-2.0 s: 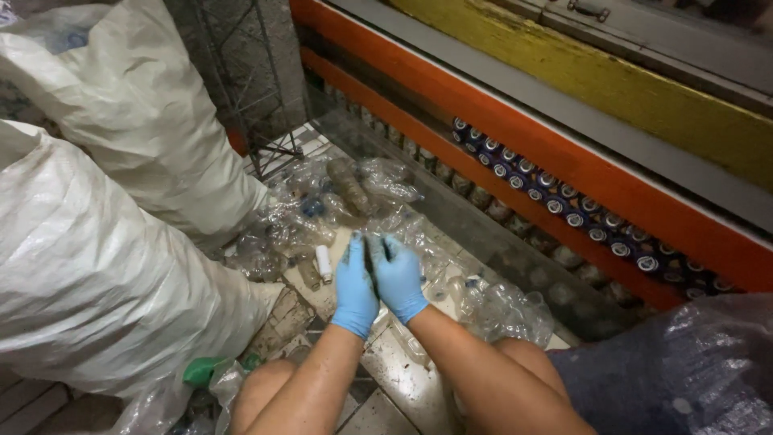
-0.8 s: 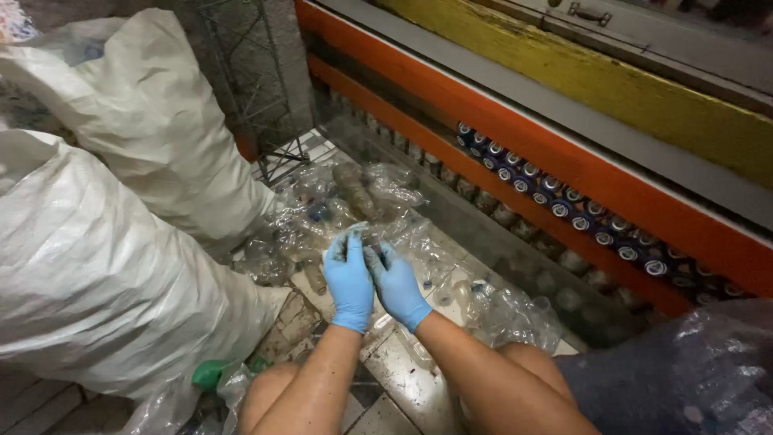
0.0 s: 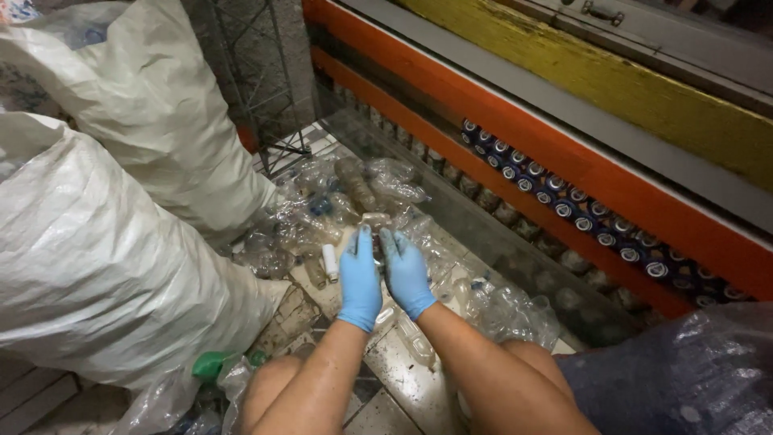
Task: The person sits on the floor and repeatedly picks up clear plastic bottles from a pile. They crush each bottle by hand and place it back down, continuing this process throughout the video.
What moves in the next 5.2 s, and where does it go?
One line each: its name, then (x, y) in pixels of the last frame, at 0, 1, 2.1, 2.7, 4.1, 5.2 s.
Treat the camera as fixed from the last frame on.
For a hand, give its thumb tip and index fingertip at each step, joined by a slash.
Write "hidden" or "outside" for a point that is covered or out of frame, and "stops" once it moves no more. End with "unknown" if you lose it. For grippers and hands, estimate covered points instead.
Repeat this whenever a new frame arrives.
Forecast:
small crumpled clear plastic bottle: (377, 239) (391, 234) (341, 228) (192, 407) hidden hidden
left hand: (372, 222)/(379, 224) (402, 237)/(393, 229) (355, 235)/(330, 220) (203, 405)/(182, 394) (312, 297)/(302, 298) (304, 279)/(303, 272)
right hand: (385, 233)/(378, 238) (401, 226)/(391, 237) (390, 241)/(387, 233) (385, 245)/(379, 242) (409, 267)/(409, 269) (408, 293)/(405, 286)

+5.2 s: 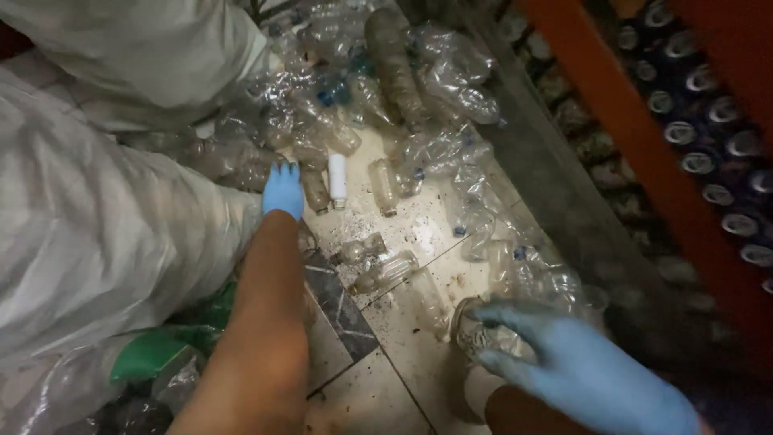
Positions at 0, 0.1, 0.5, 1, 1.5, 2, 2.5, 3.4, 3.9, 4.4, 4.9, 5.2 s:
large clear plastic bottle with blue neck: (239, 164) (243, 166) (315, 163) (437, 285) (378, 228) (360, 228) (366, 230) (498, 208) (527, 266) (461, 266) (484, 318) (459, 302)
left hand: (299, 190)/(299, 177) (298, 184)/(300, 172) (315, 159)/(314, 122) (385, 281)/(388, 210) (441, 211)/(369, 175) (340, 161)/(337, 154) (342, 156)/(328, 150) (489, 218)/(453, 204) (508, 272)/(481, 243) (495, 226)/(440, 195) (493, 259)/(462, 226) (508, 255)/(454, 209)
right hand: (476, 356)/(463, 316) (475, 350)/(467, 320) (498, 340)/(484, 319) (436, 302)/(454, 240) (405, 286)/(432, 230) (389, 302)/(403, 272) (383, 328)/(378, 309) (495, 230)/(474, 232) (509, 271)/(485, 258) (430, 253)/(435, 231) (491, 261)/(482, 238) (456, 244)/(453, 236)

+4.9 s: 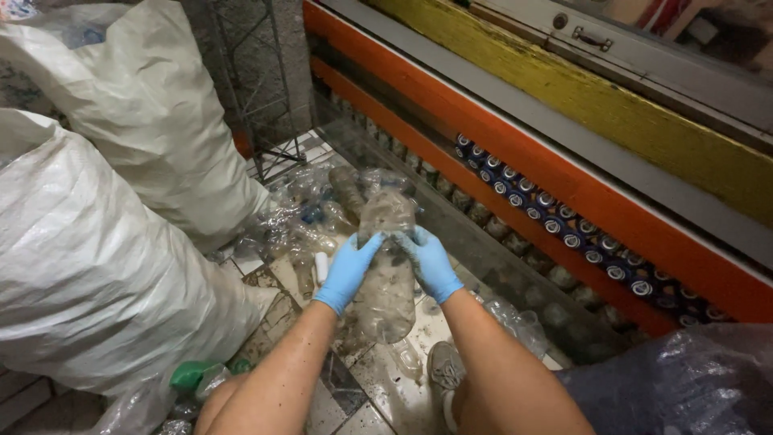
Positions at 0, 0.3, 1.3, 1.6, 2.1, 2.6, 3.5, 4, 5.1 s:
large clear plastic bottle with blue neck: (386, 260) (379, 262) (386, 257) (389, 251) (388, 236) (390, 234) (365, 199) (394, 182) (379, 173)
left hand: (385, 233)/(377, 232) (391, 230)/(369, 223) (375, 228)/(372, 223) (389, 229)/(384, 218) (380, 228)/(377, 225) (388, 238)/(383, 234) (366, 219)/(362, 224) (388, 234)/(381, 233) (381, 237)/(376, 224)
right hand: (385, 235)/(386, 234) (380, 247)/(380, 246) (395, 234)/(393, 230) (403, 230)/(404, 227) (393, 234)/(394, 233) (391, 231)/(393, 240) (381, 237)/(380, 242) (402, 227)/(401, 234) (385, 234)/(387, 234)

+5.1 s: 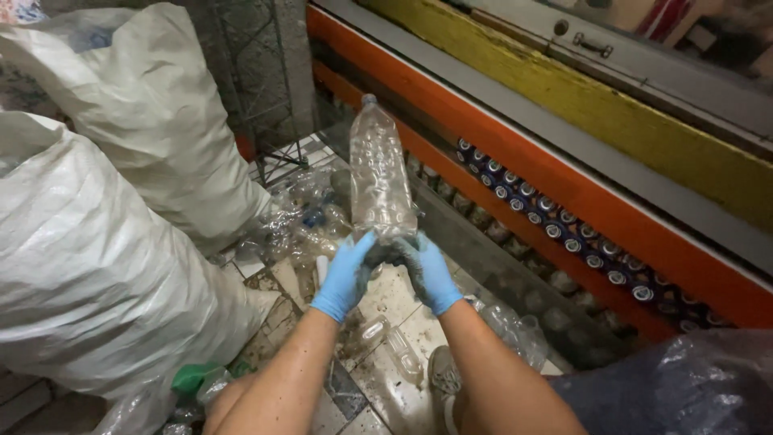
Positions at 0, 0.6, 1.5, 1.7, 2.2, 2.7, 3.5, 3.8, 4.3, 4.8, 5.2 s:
large clear plastic bottle with blue neck: (380, 179) (381, 187) (376, 185) (362, 186) (343, 202) (334, 198) (307, 185) (295, 178) (289, 181) (308, 191) (313, 192)
left hand: (382, 242)/(377, 229) (381, 237)/(381, 236) (384, 242)/(381, 239) (381, 241)/(378, 238) (366, 223)/(381, 224) (357, 240)/(371, 235) (353, 216)/(358, 226) (333, 209)/(335, 225) (324, 212)/(340, 222) (330, 214)/(349, 215) (336, 215)/(354, 216)
right hand: (386, 239)/(388, 238) (397, 227)/(398, 237) (400, 227)/(400, 247) (397, 229)/(395, 247) (391, 253)/(383, 269) (361, 253)/(367, 281) (367, 261)/(370, 270) (393, 253)/(390, 262) (388, 251)/(381, 259) (381, 256)/(373, 258) (378, 257)/(370, 262)

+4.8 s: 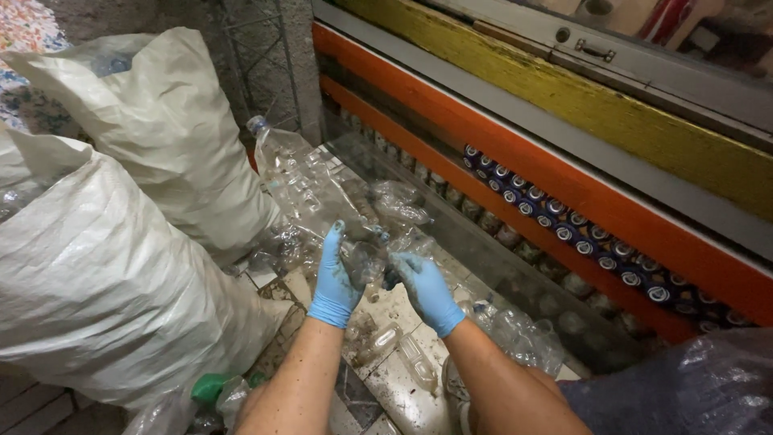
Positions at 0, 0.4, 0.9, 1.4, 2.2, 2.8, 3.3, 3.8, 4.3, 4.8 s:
large clear plastic bottle with blue neck: (316, 199) (322, 200) (326, 200) (330, 198) (332, 197) (333, 200) (332, 200) (330, 209) (366, 213) (368, 219)
left hand: (338, 220)/(356, 221) (344, 222)/(361, 222) (352, 220)/(370, 223) (367, 220)/(367, 233) (365, 219)/(376, 224) (374, 220)/(374, 229) (370, 230)/(373, 239) (358, 224)/(373, 240) (391, 266)/(388, 260) (370, 230)/(344, 227)
right hand: (389, 261)/(381, 263) (386, 261)/(378, 267) (386, 261)/(383, 275) (377, 260)/(374, 270) (372, 259)/(370, 268) (370, 259)/(367, 267) (359, 270)/(362, 279) (365, 281)/(366, 285) (383, 269)/(370, 285) (354, 291)/(372, 274)

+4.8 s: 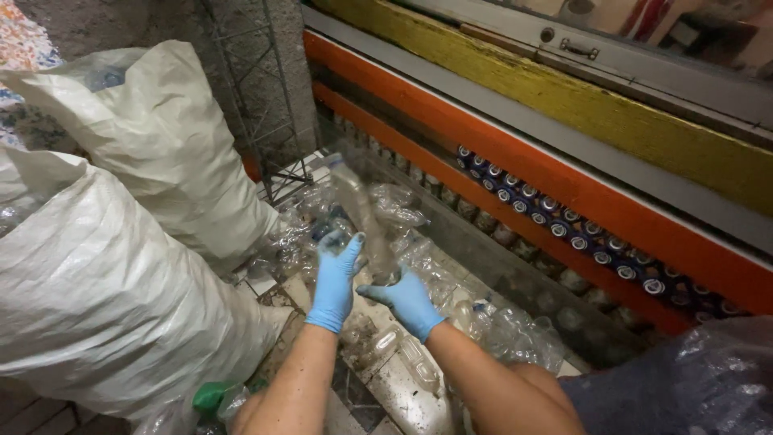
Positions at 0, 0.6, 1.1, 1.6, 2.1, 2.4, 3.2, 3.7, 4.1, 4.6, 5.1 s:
large clear plastic bottle with blue neck: (364, 224) (346, 251) (334, 257) (334, 269) (327, 274) (346, 264) (339, 261) (374, 252) (365, 251) (367, 267) (362, 278)
left hand: (366, 235)/(341, 232) (351, 233)/(357, 246) (296, 219)/(315, 219) (313, 217)/(325, 216) (291, 214)/(302, 224) (312, 217)/(338, 229) (343, 248)/(337, 259) (391, 257)/(383, 259) (375, 241)/(368, 238) (375, 234)/(359, 220) (374, 248)/(371, 242)
right hand: (352, 295)/(370, 278) (359, 302)/(373, 291) (353, 310)/(371, 295) (348, 325)/(367, 301) (339, 325)/(359, 307) (353, 304)/(359, 303) (365, 317)/(367, 303) (369, 322)/(374, 306) (359, 308)/(372, 286) (355, 311)/(365, 285) (355, 312)/(359, 317)

